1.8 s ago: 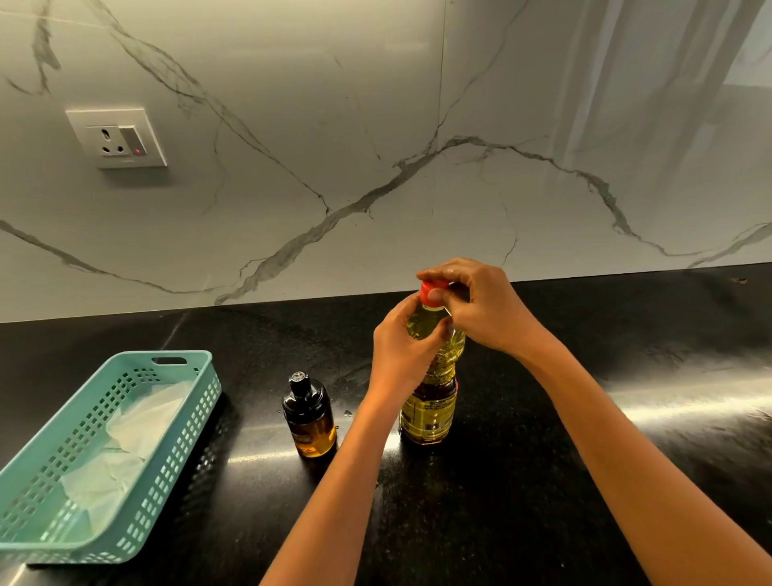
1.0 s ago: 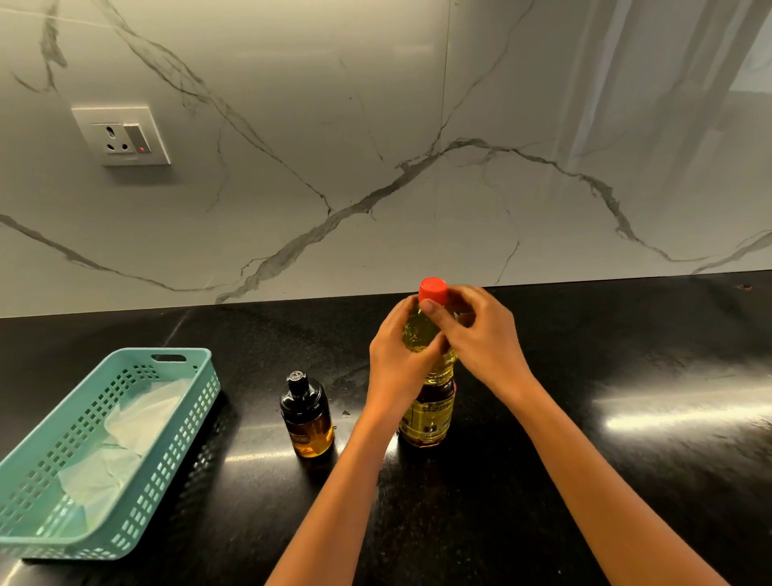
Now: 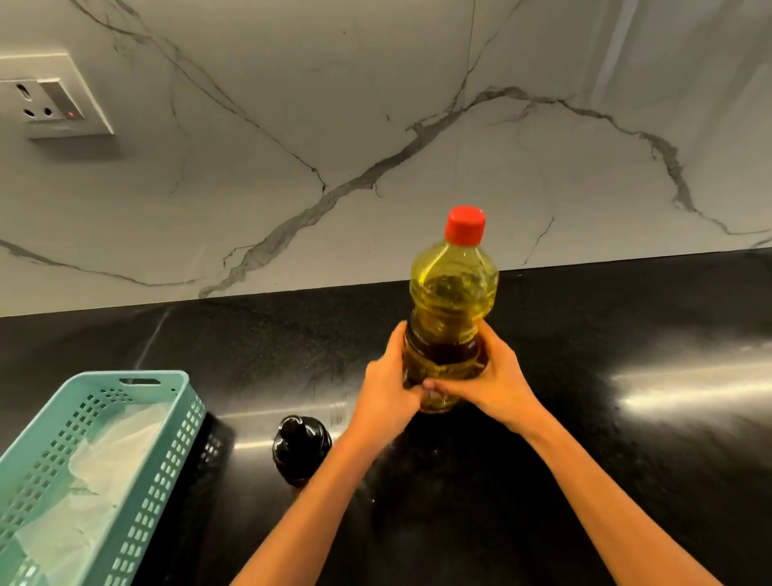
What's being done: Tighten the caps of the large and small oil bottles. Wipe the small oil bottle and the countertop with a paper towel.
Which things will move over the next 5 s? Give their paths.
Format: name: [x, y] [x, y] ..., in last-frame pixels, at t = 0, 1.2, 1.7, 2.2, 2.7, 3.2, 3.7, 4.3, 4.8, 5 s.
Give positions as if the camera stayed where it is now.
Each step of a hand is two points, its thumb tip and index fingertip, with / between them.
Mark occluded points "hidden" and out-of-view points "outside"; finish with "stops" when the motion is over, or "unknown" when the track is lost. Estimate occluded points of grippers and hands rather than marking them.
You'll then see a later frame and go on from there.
large yellow oil bottle with red cap: [448, 317] [397, 248] stops
white paper towel: [63, 538] [63, 538] [63, 538] [63, 538] [63, 538] [84, 550] [21, 525] [348, 483] [336, 454] [335, 460]
left hand: [430, 374]/[416, 311] [381, 303]/[360, 266] [236, 432]/[218, 394] outside outside/[2, 521] outside/[7, 521] [24, 525]/[4, 471] [293, 436]/[302, 395] [292, 429]/[299, 403] [292, 432]/[300, 403]
right hand: [426, 379]/[443, 314] [385, 282]/[429, 236] [275, 368]/[307, 305] [26, 533]/[48, 489] [99, 496]/[101, 477] [88, 532]/[99, 511] [78, 484]/[78, 493] [365, 484]/[368, 457] [311, 504]/[304, 445] [312, 470]/[318, 420]

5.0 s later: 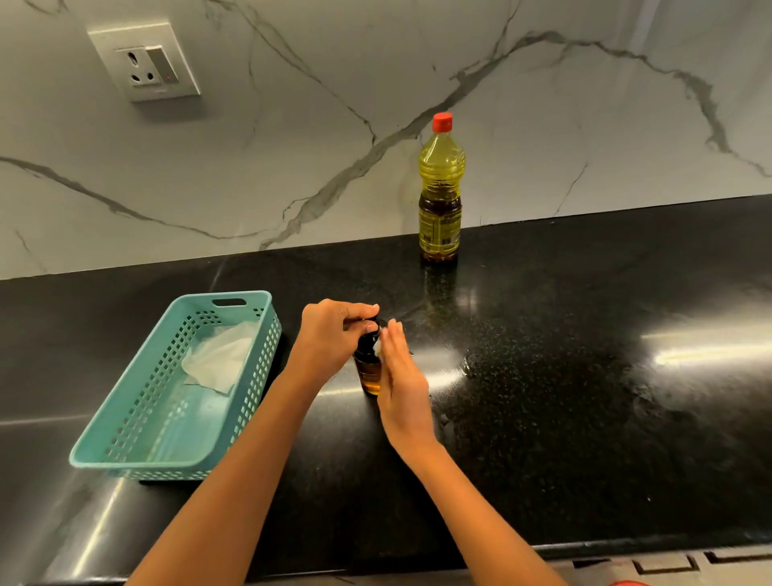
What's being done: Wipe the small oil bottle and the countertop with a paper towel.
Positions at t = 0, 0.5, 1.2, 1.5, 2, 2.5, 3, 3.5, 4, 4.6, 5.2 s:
small oil bottle with black top: [369, 360] [376, 358] [376, 358] [374, 358] [374, 358] [374, 347] [378, 344] [376, 350] [375, 358] stops
white paper towel: [400, 354] [395, 369] [389, 362] [393, 333] [387, 353] [361, 362] [347, 357] [352, 369] [366, 354] [386, 333] [399, 348]
right hand: [381, 360]/[385, 321] [397, 375]/[397, 356] [399, 363]/[393, 352] [402, 336]/[392, 325] [395, 363]/[387, 352] [375, 375]/[365, 366] [365, 378]/[362, 382] [375, 395]/[365, 393] [386, 318]/[375, 310] [404, 352]/[388, 330] [405, 341]/[388, 329]

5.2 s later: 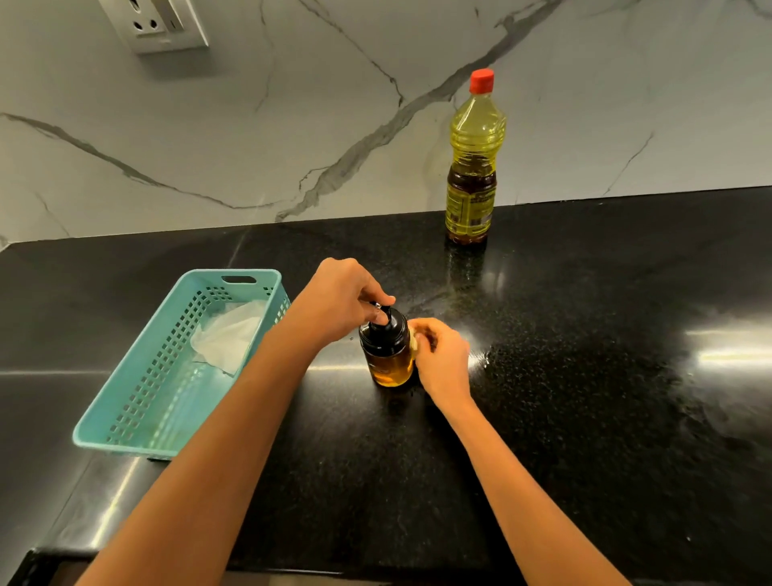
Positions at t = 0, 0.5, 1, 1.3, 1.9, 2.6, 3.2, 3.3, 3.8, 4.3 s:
small oil bottle with black top: [387, 349] [386, 347] [374, 345] [373, 341] [375, 339] [370, 348] [375, 350] [379, 346] [391, 331] [392, 317]
white paper towel: [414, 342] [412, 338] [386, 337] [379, 361] [372, 327] [375, 365] [411, 340] [413, 333] [409, 337] [406, 341]
right hand: [421, 335]/[404, 320] [414, 337]/[408, 310] [389, 359]/[378, 340] [381, 384]/[367, 370] [362, 379]/[354, 376] [379, 411]/[371, 408] [416, 326]/[401, 312] [415, 319]/[398, 306] [407, 336]/[386, 315] [409, 341]/[379, 329]

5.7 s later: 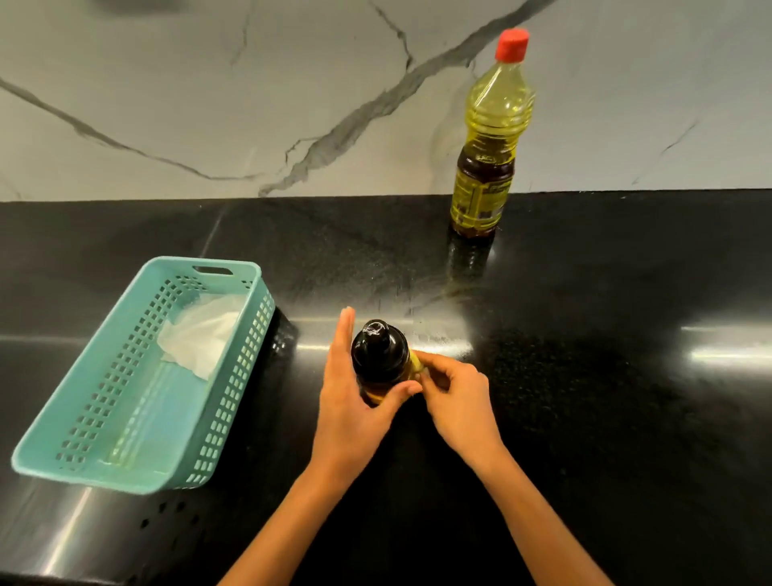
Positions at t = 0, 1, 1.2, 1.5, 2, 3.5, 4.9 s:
small oil bottle with black top: [381, 360] [346, 54] outside hidden hidden hidden [403, 163]
white paper towel: [416, 365] [437, 186] [470, 122] [440, 59] outside [449, 7] [486, 242]
left hand: [419, 379]/[362, 306] [451, 53]/outside outside unknown
right hand: [417, 371]/[401, 349] [429, 204]/[443, 159] [446, 147]/[455, 93] [418, 56]/outside outside outside [489, 237]/[482, 230]

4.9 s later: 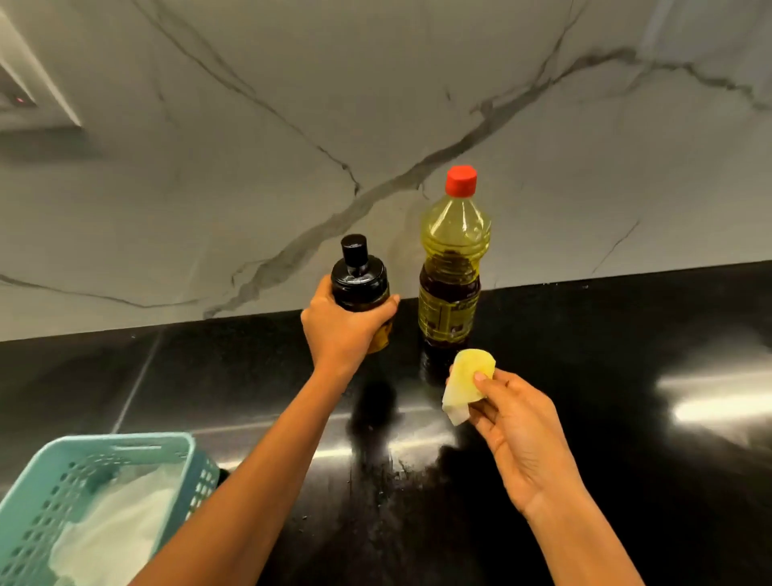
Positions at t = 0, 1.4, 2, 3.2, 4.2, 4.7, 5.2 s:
small oil bottle with black top: [362, 296] [360, 312] stops
white paper towel: [467, 381] [532, 496] outside outside outside [610, 562] outside
left hand: [400, 296]/[362, 281] outside/[273, 526] outside outside outside outside outside
right hand: [469, 375]/[460, 366] [554, 496]/[547, 497] outside outside outside/[566, 545] outside/[594, 526] outside

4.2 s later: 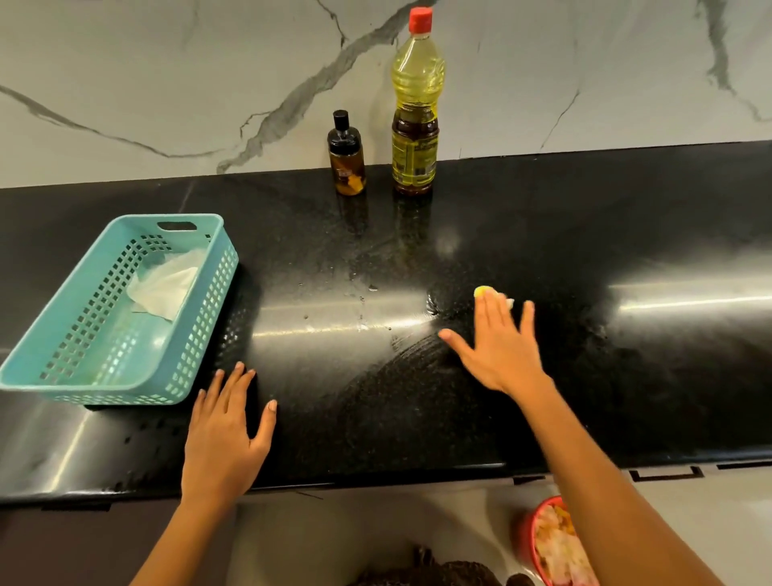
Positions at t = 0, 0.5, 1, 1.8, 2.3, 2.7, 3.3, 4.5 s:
white paper towel: [487, 294] [498, 287] [391, 349] [422, 280] [311, 328] [391, 231] [368, 225] [307, 308]
right hand: [437, 334]/[475, 290] [466, 325]/[496, 283] [394, 401]/[403, 335] [405, 315]/[424, 270] [313, 378]/[309, 326] [367, 257]/[387, 230] [358, 248]/[368, 222] [319, 345]/[308, 306]

